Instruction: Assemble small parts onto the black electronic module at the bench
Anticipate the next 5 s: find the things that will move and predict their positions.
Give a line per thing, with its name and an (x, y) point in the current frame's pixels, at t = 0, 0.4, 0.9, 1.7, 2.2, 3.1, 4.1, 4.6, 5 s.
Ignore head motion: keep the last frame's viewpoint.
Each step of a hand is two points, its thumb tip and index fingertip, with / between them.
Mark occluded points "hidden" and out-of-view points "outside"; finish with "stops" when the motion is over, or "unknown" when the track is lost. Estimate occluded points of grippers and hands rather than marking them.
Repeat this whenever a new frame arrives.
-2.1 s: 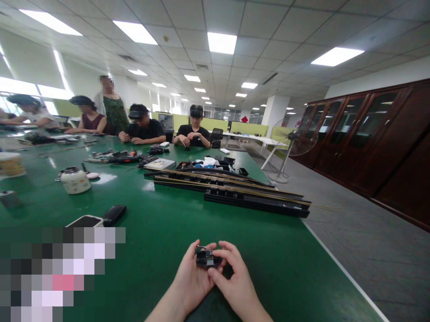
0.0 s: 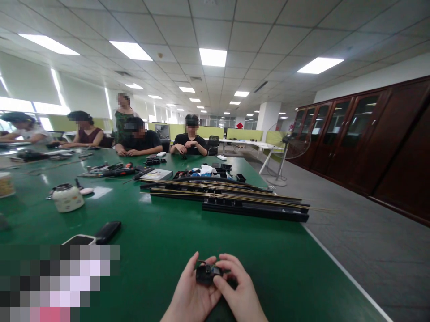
small gray metal part: (216, 271) (224, 262) (231, 256) (238, 252) (239, 252) (234, 253) (211, 280) stops
right hand: (219, 279)/(215, 269) (223, 267)/(223, 259) (231, 260)/(232, 256) (241, 254)/(242, 249) (241, 254)/(242, 249) (235, 256)/(236, 250) (214, 289)/(206, 276) (215, 290)/(208, 276) (217, 292)/(210, 270)

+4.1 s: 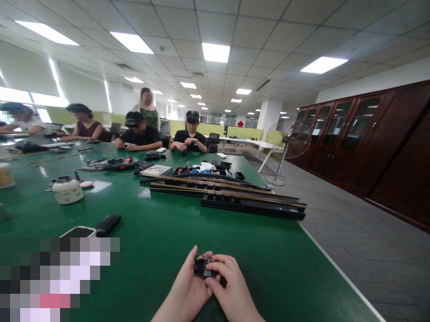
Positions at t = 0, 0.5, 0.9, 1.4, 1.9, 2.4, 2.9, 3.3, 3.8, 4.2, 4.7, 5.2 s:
right hand: (210, 280)/(204, 269) (212, 282)/(205, 269) (214, 283)/(208, 263) (213, 283)/(209, 260) (213, 281)/(209, 259) (213, 278)/(208, 258) (214, 282)/(208, 259) (215, 283)/(208, 259) (214, 281)/(208, 260) (213, 279)/(208, 261) (212, 278)/(209, 256) (213, 284)/(206, 271)

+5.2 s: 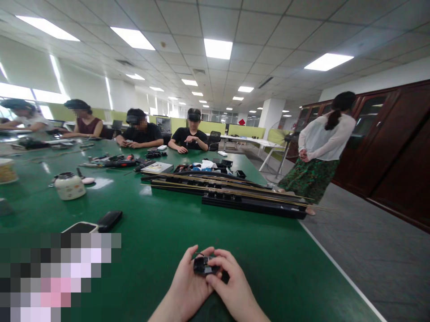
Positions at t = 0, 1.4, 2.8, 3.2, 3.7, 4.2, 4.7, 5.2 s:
small gray metal part: (208, 269) (226, 248) (229, 247) (229, 247) (222, 250) (208, 268) (207, 272) (206, 271)
right hand: (213, 280)/(206, 268) (225, 253)/(228, 244) (228, 250)/(231, 243) (228, 250)/(230, 244) (223, 255)/(223, 247) (211, 275)/(207, 264) (214, 281)/(207, 270) (214, 283)/(209, 258)

